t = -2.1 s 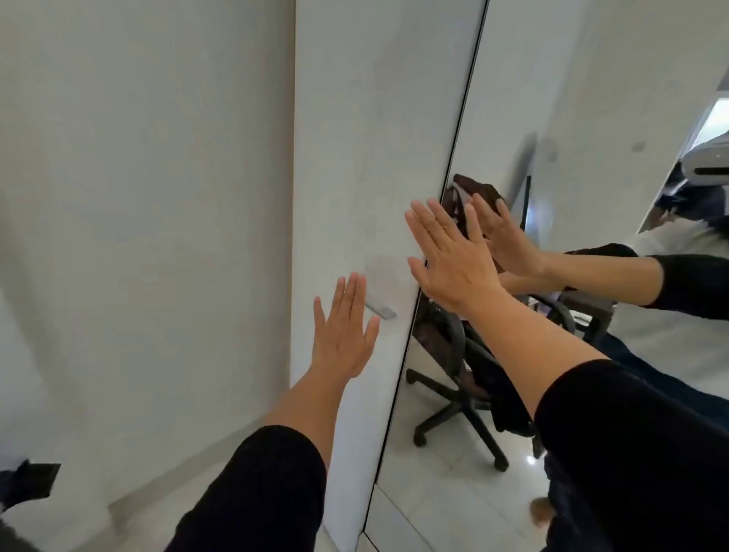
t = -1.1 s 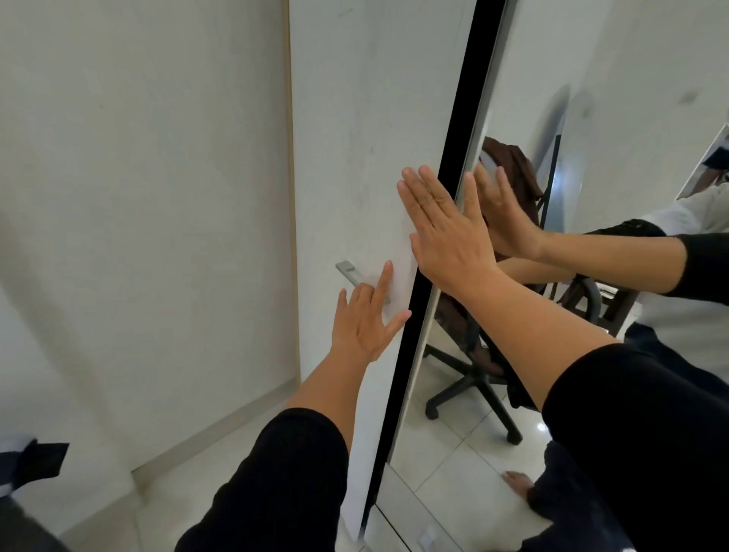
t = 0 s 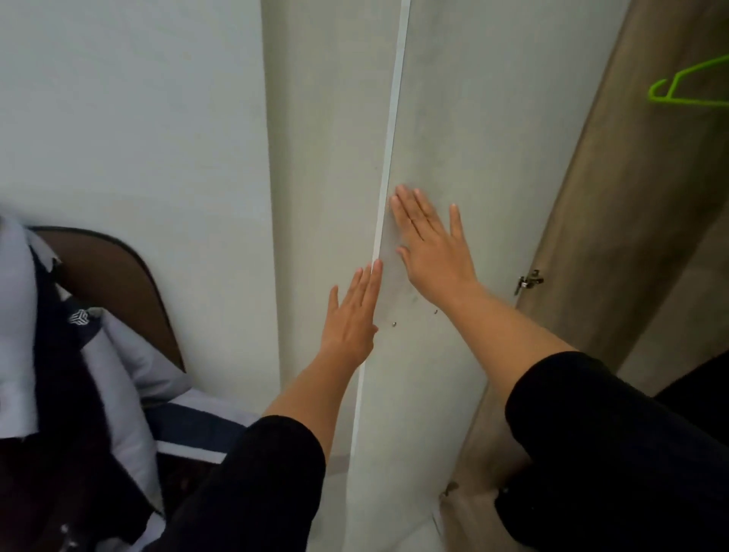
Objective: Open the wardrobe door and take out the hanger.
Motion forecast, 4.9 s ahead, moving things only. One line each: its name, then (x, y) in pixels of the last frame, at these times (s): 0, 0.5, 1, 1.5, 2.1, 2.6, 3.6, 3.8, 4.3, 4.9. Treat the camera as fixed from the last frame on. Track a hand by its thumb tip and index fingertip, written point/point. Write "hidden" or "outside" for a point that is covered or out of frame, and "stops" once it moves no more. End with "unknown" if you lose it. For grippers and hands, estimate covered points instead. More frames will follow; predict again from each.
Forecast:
white wardrobe door: (456, 262) (441, 220) (448, 214) (541, 57) stops
green plastic hanger: (697, 82) (697, 82) (697, 82) (697, 82) (697, 82) (697, 82) outside outside outside (642, 39)
left hand: (376, 319)/(371, 262) (348, 276)/(338, 228) (355, 264)/(340, 218) (424, 215)/(414, 167) (642, 128)/(649, 66) (706, 92)/(713, 40) (677, 94)/(687, 72) (696, 87)/(685, 91) (693, 58)/(683, 65) (549, 65)/(560, 47)
right hand: (403, 242)/(400, 192) (386, 212)/(382, 174) (389, 212)/(389, 182) (482, 169)/(495, 132) (728, 59)/outside outside outside outside outside (657, 65)/(695, 4)

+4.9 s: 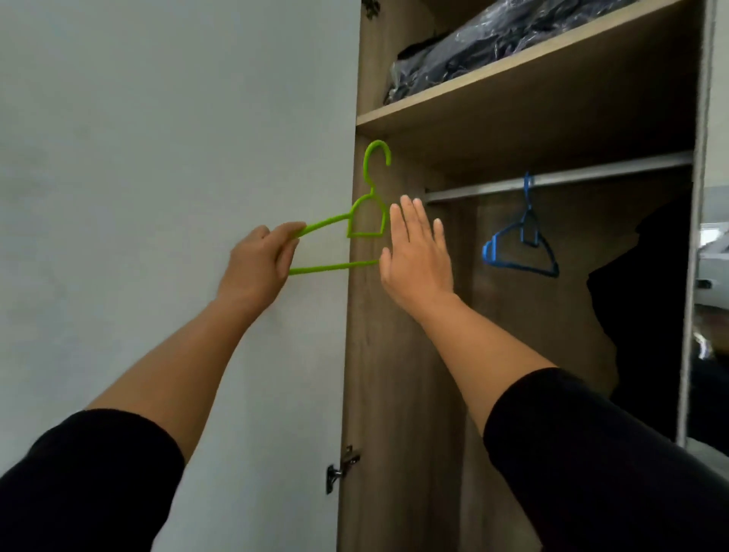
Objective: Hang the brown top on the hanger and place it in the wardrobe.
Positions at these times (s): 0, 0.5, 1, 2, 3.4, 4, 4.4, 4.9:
green plastic hanger: (364, 228) (28, 272) hidden hidden hidden hidden hidden hidden
left hand: (293, 242)/(301, 226) outside unknown
right hand: (388, 246)/(398, 201) (244, 255)/(255, 217) unknown

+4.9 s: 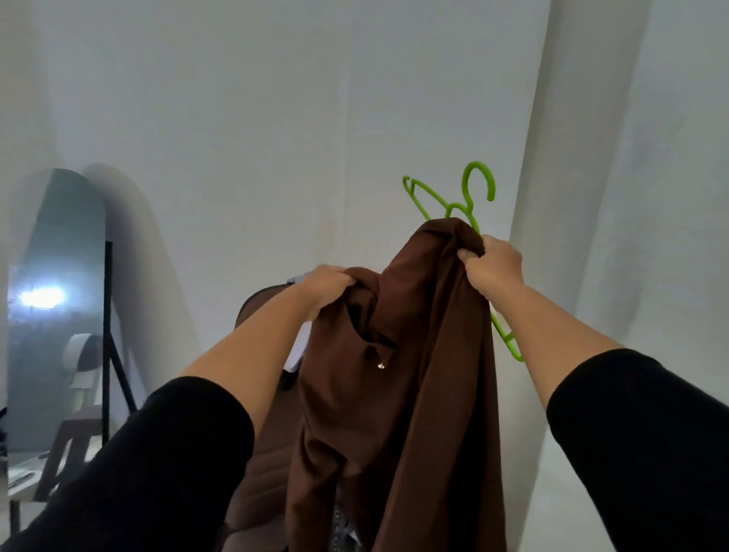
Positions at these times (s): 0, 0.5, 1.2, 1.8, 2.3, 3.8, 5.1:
green plastic hanger: (459, 214) (408, 232) (384, 236) (404, 244) (443, 268) (441, 260) (443, 266)
brown long-sleeved top: (404, 398) (386, 405) (389, 405) (335, 407) (302, 410) (335, 406) (330, 410)
left hand: (355, 281)/(367, 283) (353, 270)/(369, 271) (366, 280)/(366, 279) (318, 244)/(320, 256) (309, 247)/(279, 255) (305, 225)/(312, 228) (330, 258)/(332, 260)
right hand: (463, 245)/(465, 252) (389, 268)/(402, 254) (385, 266)/(386, 270) (418, 235)/(413, 265) (460, 254)/(462, 285) (457, 239)/(467, 272) (455, 243)/(466, 271)

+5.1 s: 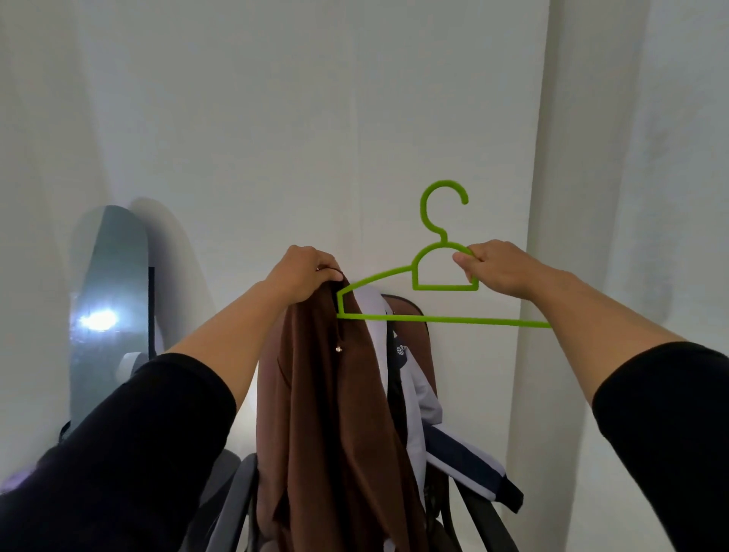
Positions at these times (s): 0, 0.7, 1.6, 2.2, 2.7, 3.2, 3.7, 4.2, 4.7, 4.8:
green plastic hanger: (444, 273) (459, 267) (409, 291) (404, 271) (393, 221) (342, 246) (330, 258) (336, 267) (349, 272) (349, 272)
brown long-sleeved top: (339, 415) (337, 419) (355, 412) (352, 412) (349, 392) (350, 398) (364, 404) (365, 399) (361, 403) (360, 403)
left hand: (337, 271)/(340, 273) (318, 269)/(323, 270) (404, 254)/(409, 258) (397, 241)/(392, 231) (377, 191)/(369, 179) (325, 221)/(319, 209) (309, 237)/(304, 228) (321, 243)/(317, 239) (360, 245)/(327, 240) (360, 246)/(328, 239)
right hand: (453, 250)/(468, 277) (471, 246)/(483, 276) (422, 271)/(432, 298) (419, 276)/(430, 252) (383, 377)/(376, 330) (472, 308)/(449, 301) (460, 253)/(442, 283) (452, 273)/(443, 283) (433, 310)/(426, 301) (434, 313)/(425, 306)

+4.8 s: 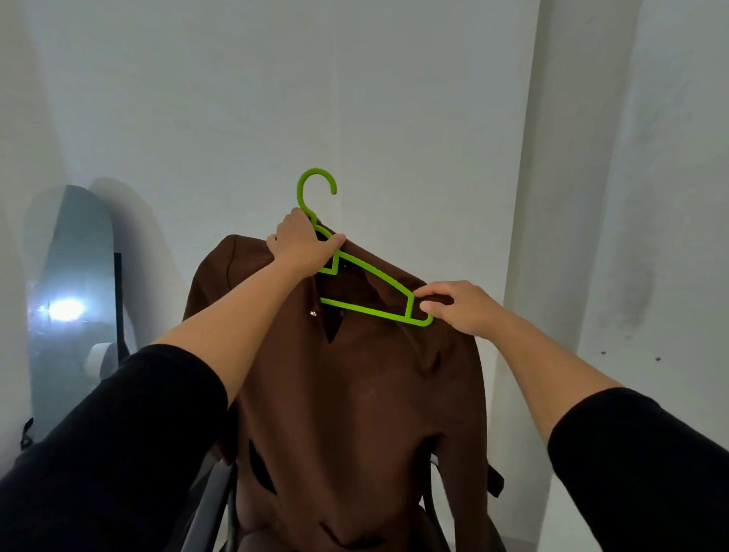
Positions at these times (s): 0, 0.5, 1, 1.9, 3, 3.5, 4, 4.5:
green plastic hanger: (330, 259) (350, 296) (335, 290) (322, 253) (333, 240) (332, 252) (347, 239) (377, 256)
brown long-sleeved top: (342, 398) (324, 409) (362, 405) (324, 405) (316, 387) (317, 391) (351, 403) (363, 408)
left hand: (342, 231)/(307, 224) (372, 276)/(361, 257) (359, 270)/(353, 246) (330, 229)/(304, 215) (343, 219)/(309, 203) (345, 230)/(308, 218) (348, 232)/(333, 223) (319, 232)/(328, 238)
right hand: (420, 303)/(411, 296) (387, 320)/(359, 308) (407, 321)/(395, 308) (401, 340)/(405, 327) (419, 330)/(434, 337) (413, 295)/(409, 299) (371, 273)/(381, 203) (428, 267)/(424, 249)

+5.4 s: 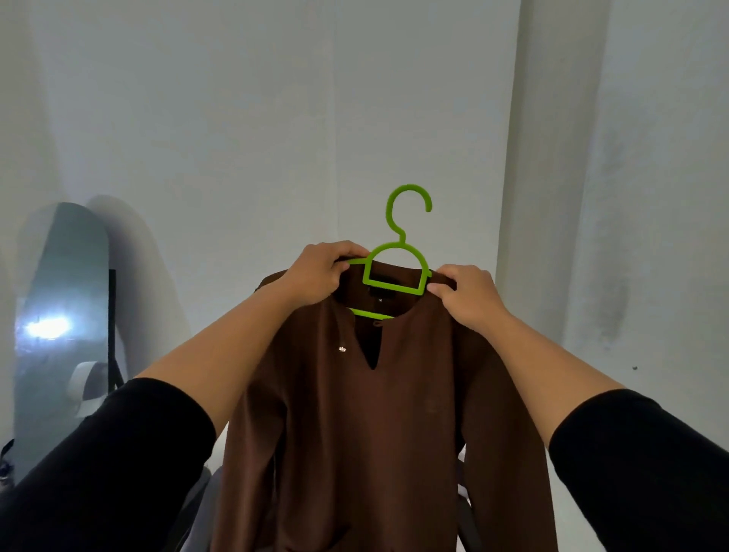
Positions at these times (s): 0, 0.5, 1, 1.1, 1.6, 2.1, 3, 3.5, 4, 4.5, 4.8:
green plastic hanger: (395, 273) (393, 286) (398, 279) (413, 277) (613, 276) outside outside outside outside outside outside
brown long-sleeved top: (376, 421) (382, 429) (389, 431) (396, 430) (564, 461) outside outside outside outside outside outside
left hand: (344, 262)/(366, 254) (360, 271)/(376, 258) (369, 262)/(381, 260) (377, 262)/(381, 257) (512, 267)/(517, 265) (667, 256)/(686, 243) outside outside outside outside outside
right hand: (429, 280)/(427, 281) (425, 290)/(423, 288) (443, 283)/(446, 287) (458, 280)/(460, 285) (661, 266)/(667, 237) outside outside outside outside outside outside

